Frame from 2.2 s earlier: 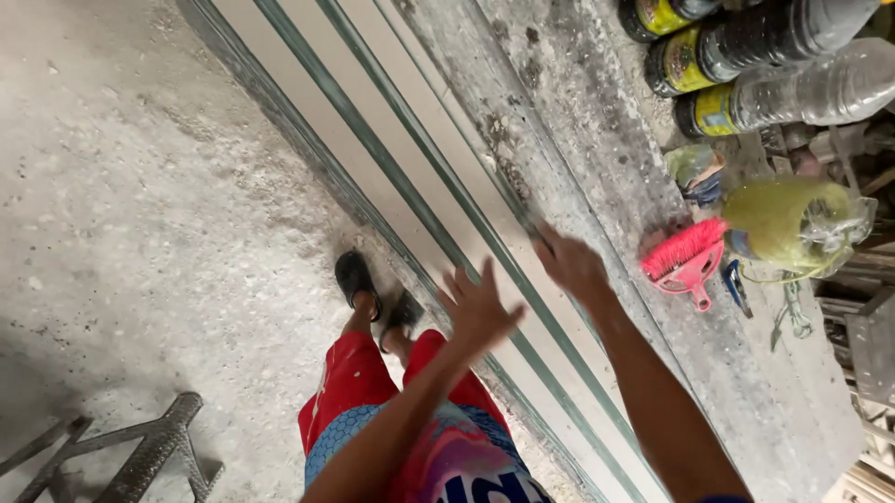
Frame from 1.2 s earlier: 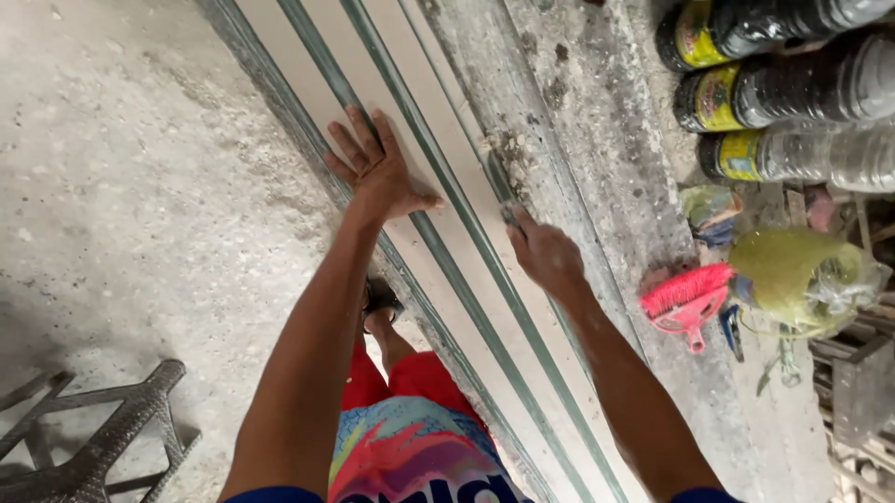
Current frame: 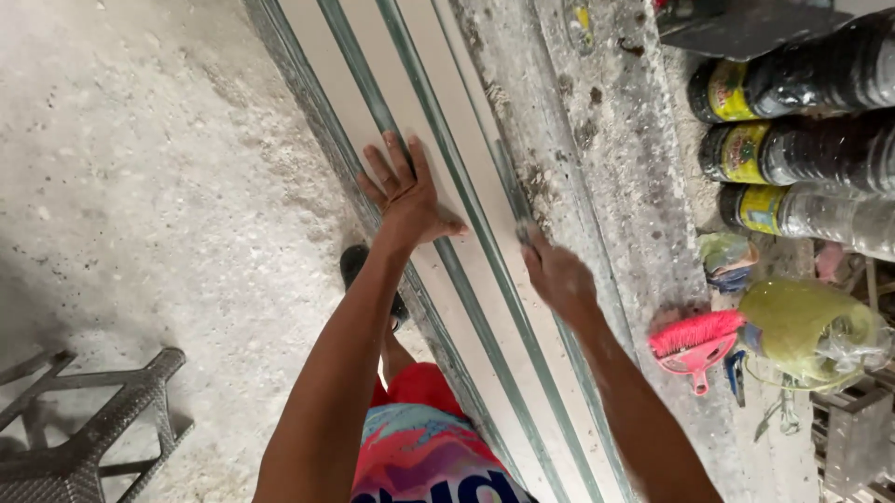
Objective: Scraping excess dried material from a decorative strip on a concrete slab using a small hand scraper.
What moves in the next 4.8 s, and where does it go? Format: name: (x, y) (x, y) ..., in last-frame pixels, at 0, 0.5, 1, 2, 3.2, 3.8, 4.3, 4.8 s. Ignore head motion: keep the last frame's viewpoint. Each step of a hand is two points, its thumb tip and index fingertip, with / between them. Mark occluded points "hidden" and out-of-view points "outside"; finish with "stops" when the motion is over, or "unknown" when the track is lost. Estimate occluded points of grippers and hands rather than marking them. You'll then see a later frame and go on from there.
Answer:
small hand scraper: (529, 238) (507, 101) (488, 84) outside (450, 23) (475, 71) outside outside
left hand: (465, 230)/(412, 140) (466, 228)/(414, 135) (466, 224)/(409, 132) (458, 221)/(421, 141) outside outside outside outside
right hand: (520, 248)/(526, 223) (497, 113)/(500, 104) (475, 97)/(485, 101) (453, 1)/outside (444, 32)/(454, 21) (471, 85)/(478, 67) outside outside

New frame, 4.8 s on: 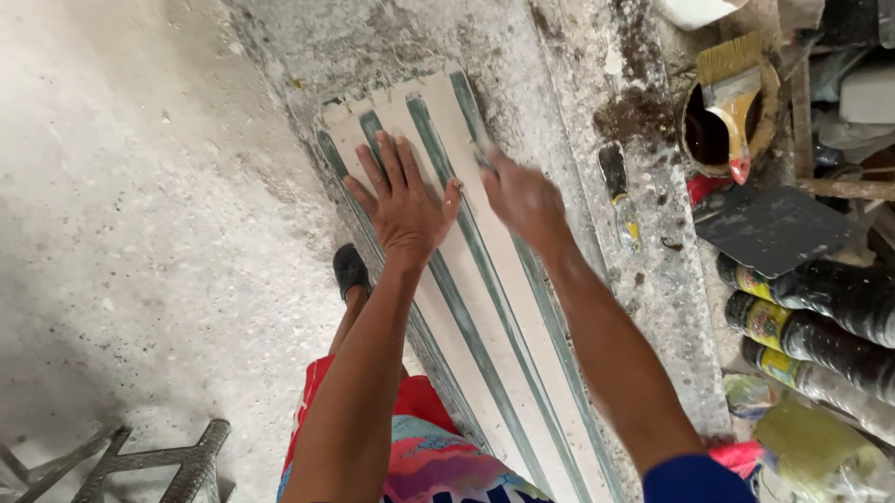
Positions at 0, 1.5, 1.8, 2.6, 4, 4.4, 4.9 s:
small hand scraper: (487, 159) (464, 118) (461, 87) (468, 100) (477, 34) (578, 341) (627, 490)
left hand: (451, 179)/(399, 136) (451, 179)/(396, 136) (452, 180)/(397, 136) (451, 181)/(399, 138) (461, 178)/(400, 136) (467, 187)/(401, 142) (480, 230)/(421, 159)
right hand: (479, 174)/(485, 152) (459, 136)/(466, 115) (458, 103)/(463, 77) (470, 119)/(475, 103) (489, 72)/(496, 65) (585, 341)/(600, 336) outside/(628, 480)

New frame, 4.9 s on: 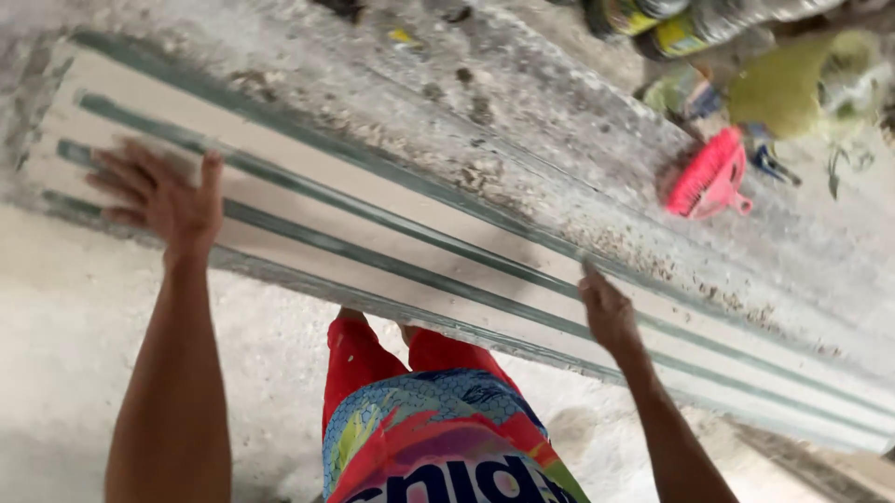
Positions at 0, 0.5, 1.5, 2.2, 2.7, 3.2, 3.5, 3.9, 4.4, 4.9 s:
small hand scraper: (589, 268) (588, 305) (562, 293) (448, 244) (413, 238) (395, 237) (392, 245) (267, 185) (174, 177) (193, 179)
left hand: (218, 157)/(126, 142) (355, 218)/(269, 187) (365, 228)/(273, 188) (350, 233)/(276, 185) (347, 240)/(276, 187) (338, 248)/(270, 194) (335, 250)/(265, 196) (318, 255)/(251, 203) (240, 206)/(123, 169) (241, 218)/(127, 172)
right hand: (586, 285)/(587, 258) (589, 321)/(585, 301) (566, 305)/(560, 284) (453, 259)/(442, 231) (420, 255)/(406, 227) (400, 256)/(389, 229) (399, 265)/(380, 236) (273, 204)/(269, 180) (176, 197)/(202, 190) (199, 201)/(194, 171)

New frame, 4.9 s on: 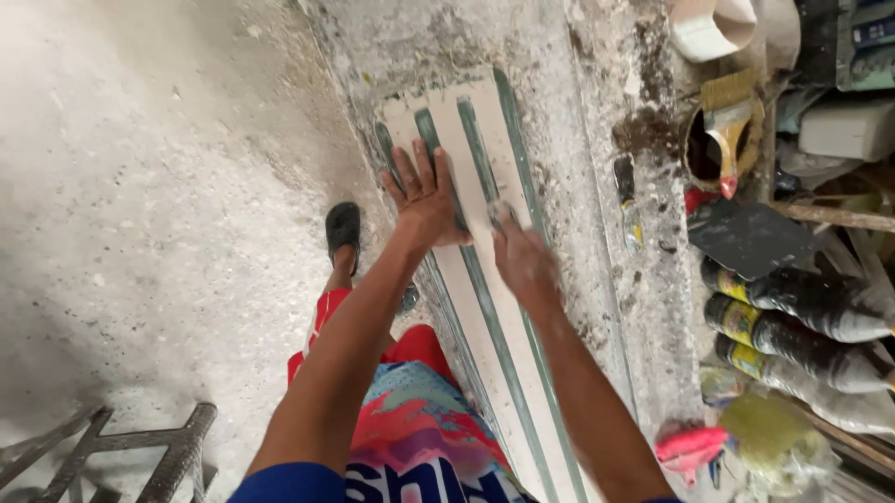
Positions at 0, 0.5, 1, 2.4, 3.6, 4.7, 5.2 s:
small hand scraper: (501, 218) (498, 217) (482, 161) (468, 112) (472, 128) (473, 109) (536, 288)
left hand: (466, 243)/(435, 153) (469, 240)/(436, 151) (468, 244)/(437, 154) (470, 243)/(440, 156) (470, 246)/(439, 157) (469, 244)/(439, 156) (475, 230)/(454, 163)
right hand: (494, 235)/(501, 211) (489, 233)/(497, 208) (474, 177)/(482, 152) (461, 125)/(467, 110) (466, 145)/(473, 123) (462, 123)/(470, 102) (524, 298)/(538, 276)

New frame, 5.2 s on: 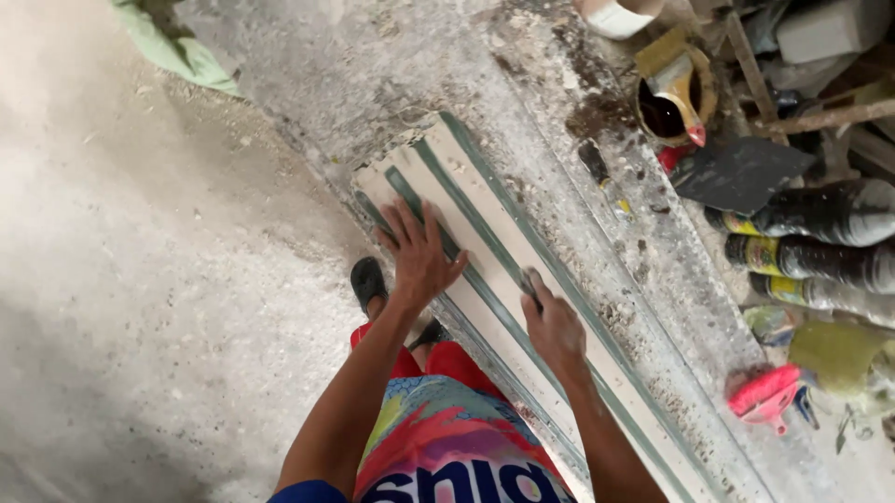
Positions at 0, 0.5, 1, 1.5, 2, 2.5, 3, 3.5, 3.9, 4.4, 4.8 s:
small hand scraper: (531, 286) (572, 366) (562, 361) (558, 368) (466, 209) (463, 194) (503, 237) (448, 175) (509, 247) (585, 353) (606, 396)
left hand: (466, 251)/(426, 201) (415, 117)/(373, 82) (490, 240)/(514, 223) (427, 223)/(430, 185) (407, 155)/(418, 127) (399, 140)/(420, 118) (399, 138)/(427, 117) (404, 152)/(434, 133) (415, 163)/(443, 144) (435, 197)/(461, 181) (450, 230)/(472, 209)
right hand: (522, 300)/(532, 275) (565, 376)/(579, 357) (554, 372)/(562, 354) (546, 379)/(553, 356) (453, 216)/(466, 202) (449, 205)/(463, 195) (488, 241)/(502, 234) (434, 184)/(448, 174) (492, 255)/(504, 247) (568, 354)/(582, 346) (591, 399)/(599, 394)

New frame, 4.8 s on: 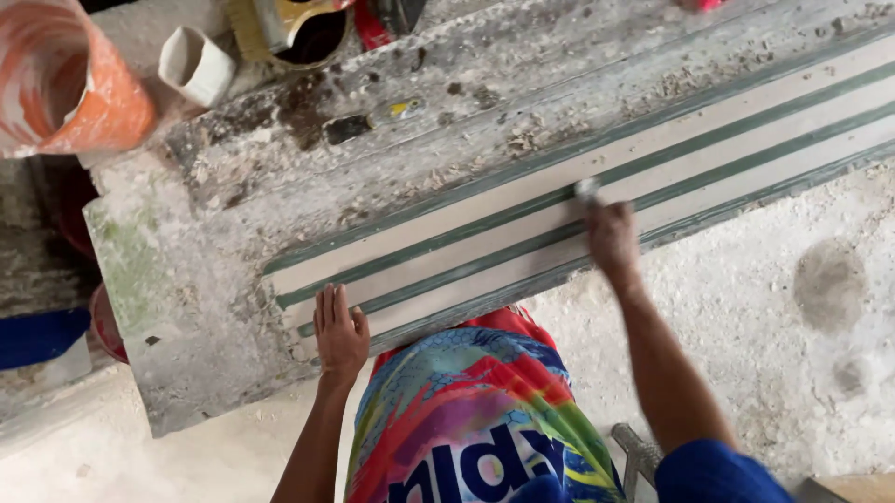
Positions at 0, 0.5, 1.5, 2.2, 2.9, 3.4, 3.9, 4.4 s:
small hand scraper: (589, 196) (642, 165) (266, 319) (177, 371) (99, 354) (137, 441) (357, 384) (389, 407)
left hand: (355, 307)/(341, 283) (380, 298)/(357, 274) (201, 359)/(171, 350) (100, 439)/(110, 431) (98, 437)/(130, 419) (140, 450)/(159, 448) (115, 360)/(110, 366) (253, 359)/(247, 350)
right hand: (584, 214)/(584, 203) (627, 189)/(629, 178) (281, 317)/(270, 311) (180, 376)/(191, 367) (105, 366)/(123, 350) (135, 455)/(162, 433) (343, 405)/(366, 381) (374, 420)/(391, 392)

